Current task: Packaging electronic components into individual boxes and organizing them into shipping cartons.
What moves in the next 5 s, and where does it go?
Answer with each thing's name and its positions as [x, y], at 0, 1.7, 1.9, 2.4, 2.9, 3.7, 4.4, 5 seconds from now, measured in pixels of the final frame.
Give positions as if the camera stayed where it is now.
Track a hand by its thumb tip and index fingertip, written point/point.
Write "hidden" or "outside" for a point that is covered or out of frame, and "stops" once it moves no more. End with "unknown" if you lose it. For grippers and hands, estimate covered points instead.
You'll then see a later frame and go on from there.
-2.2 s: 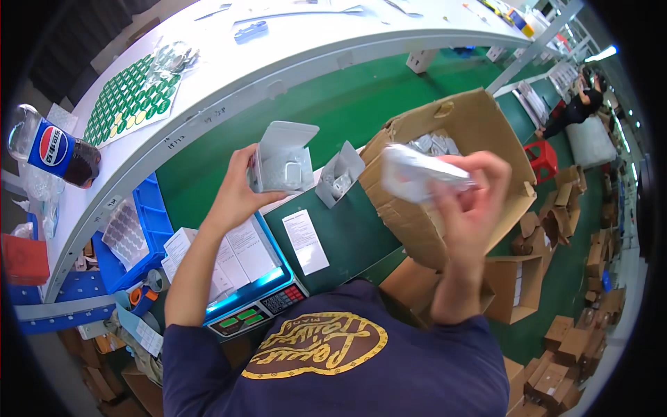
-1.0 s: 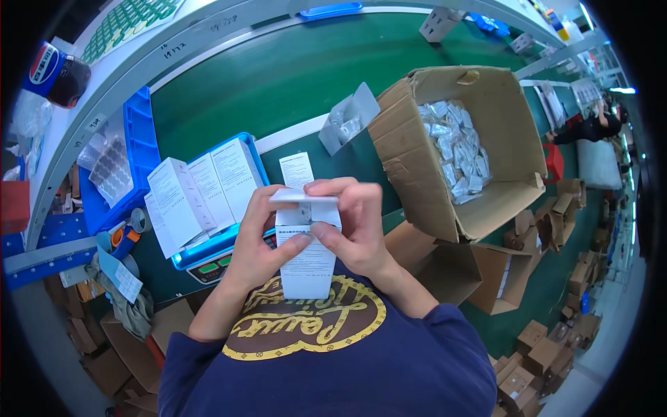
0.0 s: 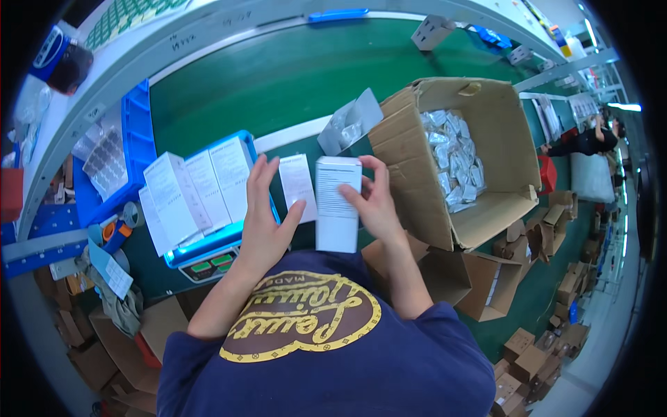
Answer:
white product box: [349, 124] [300, 138] [300, 141] [292, 155] [291, 184] [300, 200] [297, 250] [304, 257]
bagged accessory packet: hidden [447, 143] [415, 198] [312, 155] [301, 193] hidden hidden hidden
left hand: [301, 202]/[279, 163] [312, 197]/[282, 114] [313, 198]/[280, 119] [302, 206]/[271, 131] [297, 230]/[263, 156] [298, 244]/[277, 171] [304, 251]/[286, 217] [305, 256]/[293, 215]
right hand: [342, 190]/[360, 161] [452, 153]/[457, 143] [399, 203]/[427, 165] [308, 217]/[308, 182] [340, 219]/[327, 197] [313, 236]/[303, 211] [325, 221]/[309, 212] [314, 239]/[303, 222]

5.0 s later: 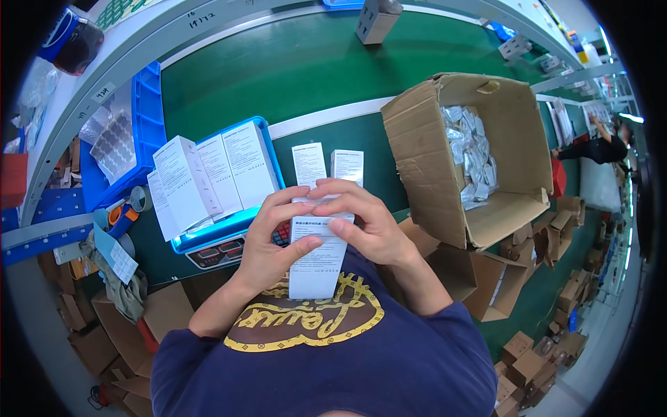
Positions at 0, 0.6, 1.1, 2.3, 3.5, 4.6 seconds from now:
white product box: [317, 248] [380, 181] [374, 176] stops
white product box: [377, 21] [377, 21] [377, 21] [341, 30] [300, 121] [282, 341]
bagged accessory packet: hidden hidden hidden [466, 160] [342, 112] hidden
left hand: [318, 246]/[307, 204] [337, 195]/[328, 157] [348, 203]/[341, 161] [329, 30]/[318, 20] [341, 165]/[296, 109] [265, 359]/[232, 319]
right hand: [329, 230]/[318, 212] [385, 154]/[393, 140] [375, 202]/[396, 178] [463, 164]/[475, 160] [349, 123]/[352, 99] [260, 357]/[262, 304]

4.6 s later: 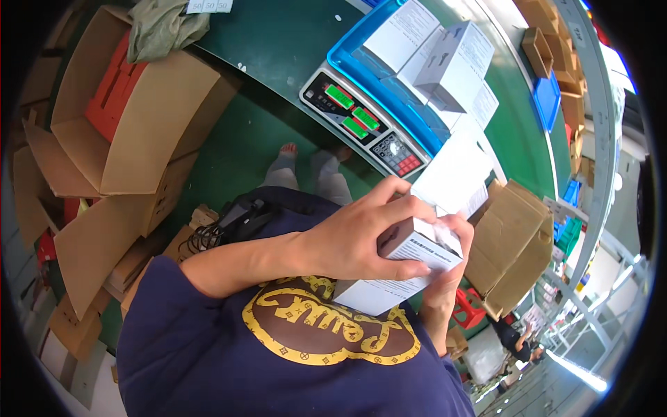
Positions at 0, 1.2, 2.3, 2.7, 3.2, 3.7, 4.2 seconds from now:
white product box: [401, 266] [391, 235] [495, 193] [495, 193] [495, 193] [495, 193] hidden
white product box: [455, 67] [455, 67] outside [357, 18] outside [450, 232] [410, 236]
row of white product boxes: [427, 65] [427, 65] [427, 65] [427, 89] [441, 97] [410, 303] [376, 278]
left hand: [414, 280]/[438, 218] [397, 211]/[398, 174] [352, 8]/outside [369, 21]/[353, 6] outside [427, 234]/[434, 193] [407, 245]/[410, 227]
right hand: [444, 280]/[441, 223] [408, 233]/[424, 207] [473, 118]/[494, 114] [465, 111]/[474, 120] [490, 151]/[490, 157] [399, 359]/[398, 360] [367, 313]/[365, 317]

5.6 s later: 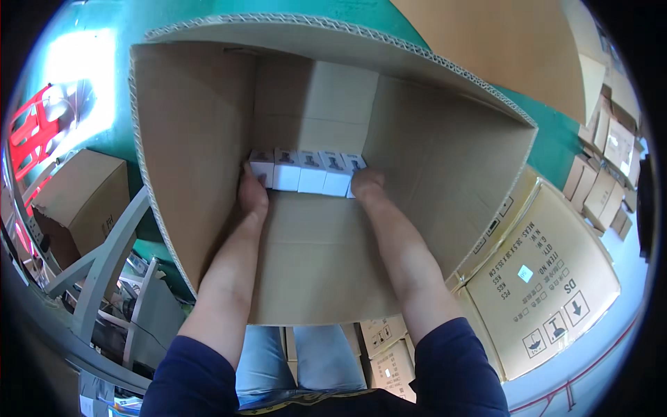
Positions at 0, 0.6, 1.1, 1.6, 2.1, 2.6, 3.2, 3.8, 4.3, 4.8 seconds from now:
white product box: [86, 269] [86, 269] [86, 269] [86, 269] [86, 269] [86, 269] [86, 269] [65, 342] [105, 381] [113, 390]
white product box: [67, 247] [67, 247] [67, 247] [67, 247] [67, 247] [67, 247] [66, 263] [57, 357] [92, 388] [100, 394]
white product box: [94, 293] [94, 293] [94, 293] [94, 293] [94, 293] [94, 293] [100, 323] [77, 347] [123, 394] [131, 406]
white product box: hidden hidden hidden hidden [81, 395] [137, 416] [131, 410] [131, 410] [131, 410] [135, 416]
white product box: [262, 168] [235, 170] [235, 170] hidden hidden hidden hidden hidden hidden hidden
row of white product boxes: [319, 173] [271, 160] [271, 160] [271, 160] hidden hidden hidden hidden hidden hidden
open brown shipping carton: [318, 172] [337, 188] [242, 187] [138, 276] [143, 376] [143, 376] [143, 376] hidden hidden hidden
left hand: [265, 176]/[248, 169] [212, 260]/[161, 224] [149, 235]/[143, 219] [143, 286]/[124, 267] [100, 398]/[93, 378] outside/[134, 412] [104, 398]/[90, 387] unknown
right hand: [356, 184]/[360, 178] [425, 247]/[441, 224] [361, 239]/[373, 215] [321, 251]/[367, 218] unknown

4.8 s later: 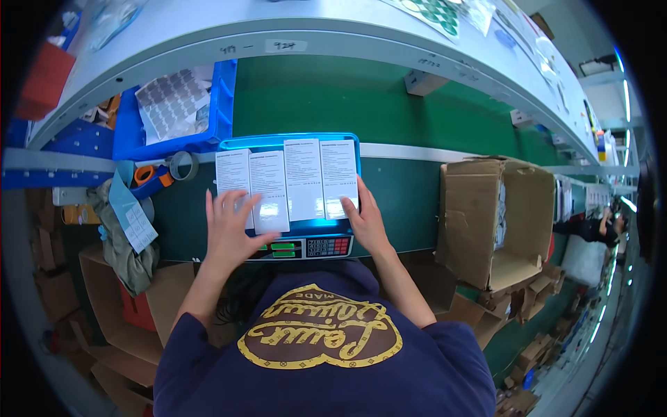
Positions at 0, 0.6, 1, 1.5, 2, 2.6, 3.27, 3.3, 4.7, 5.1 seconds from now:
white product box: [424, 83] [424, 83] [389, 86] [401, 109] [382, 154] [347, 179] [339, 285] [341, 284] [284, 178] [284, 178]
bagged accessory packet: hidden hidden [478, 222] [491, 201] [511, 201] [357, 194] hidden hidden hidden hidden
left hand: [265, 235]/[258, 194] [297, 145]/[289, 110] [398, 80]/[379, 48] [399, 128]/[406, 86] [406, 193]/[393, 128] [354, 236]/[306, 158] [344, 298]/[335, 243] [346, 300]/[338, 242] [249, 133]/[235, 111] [195, 210]/[206, 210]
right hand: [344, 199]/[358, 175] [446, 234]/[467, 200] [467, 226]/[483, 216] [488, 209]/[495, 207] [488, 208]/[531, 184] [361, 252]/[413, 218] [366, 282]/[358, 265] [372, 282]/[361, 267] [312, 181]/[321, 161] [389, 202]/[381, 206]

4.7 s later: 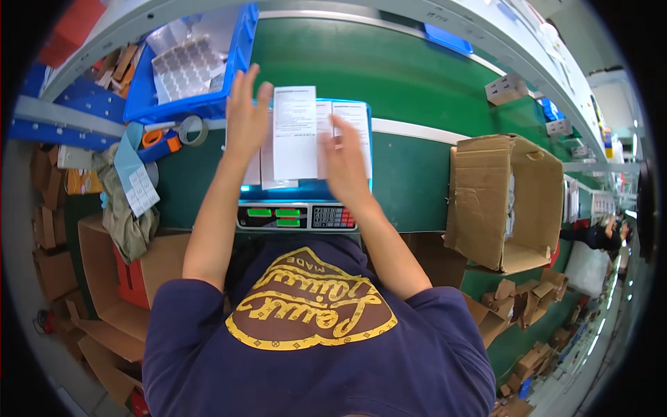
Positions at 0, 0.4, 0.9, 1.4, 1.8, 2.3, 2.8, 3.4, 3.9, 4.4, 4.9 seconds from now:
white product box: [323, 130] [323, 130] [323, 130] [323, 130] [323, 130] [323, 130] [322, 138] [401, 185] [418, 297] [431, 247] [402, 241]
white product box: [354, 130] [354, 130] [354, 130] [354, 130] [354, 130] [354, 130] [357, 135] [464, 185] [441, 313] [448, 257] [412, 254]
white product box: [271, 167] [271, 167] [271, 167] [271, 167] [271, 167] [271, 167] [287, 145] [320, 170] [388, 273] [415, 233] [395, 227]
white product box: [244, 156] [244, 156] [244, 156] [244, 156] [244, 156] [244, 156] [251, 146] [249, 161] [370, 245] [399, 219] [384, 210]
white product box: [295, 132] [295, 132] [295, 132] [295, 132] [295, 132] [195, 167] [216, 143] [197, 152] [371, 219] [397, 215] [388, 199]
left hand: [267, 87]/[254, 69] [202, 180]/[212, 181] [202, 179]/[212, 179] [203, 179]/[212, 180] [187, 144]/[197, 145] [180, 171]/[171, 138] [215, 141]/[210, 133] [156, 201]/[154, 166] [359, 235]/[362, 202] [392, 209]/[383, 196] [391, 197]/[384, 184]
right hand: [326, 137]/[335, 121] [400, 182]/[392, 186] [389, 183]/[383, 186] [389, 182]/[383, 184] [394, 143]/[392, 133] [324, 137]/[337, 109] [350, 130]/[364, 129] [464, 236]/[456, 206] [410, 338]/[409, 330] [442, 254]/[446, 252] [402, 252]/[401, 260]

